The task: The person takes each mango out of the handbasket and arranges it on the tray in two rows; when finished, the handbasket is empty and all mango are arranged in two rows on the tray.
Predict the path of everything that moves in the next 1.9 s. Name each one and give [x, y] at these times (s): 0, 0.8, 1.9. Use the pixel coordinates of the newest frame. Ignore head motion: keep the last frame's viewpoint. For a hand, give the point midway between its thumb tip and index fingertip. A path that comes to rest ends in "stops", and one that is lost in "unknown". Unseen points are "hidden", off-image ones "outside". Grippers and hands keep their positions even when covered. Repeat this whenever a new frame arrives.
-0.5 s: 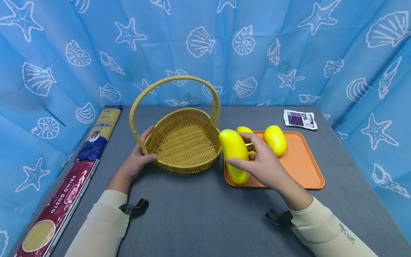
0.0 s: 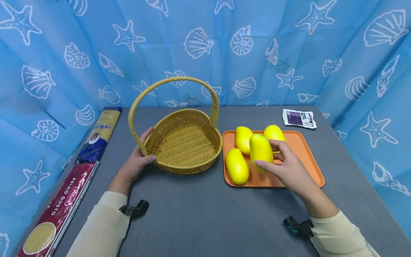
yellow mango: [261, 151] [268, 167] [266, 163]
right hand: [265, 149] [273, 163] [275, 160]

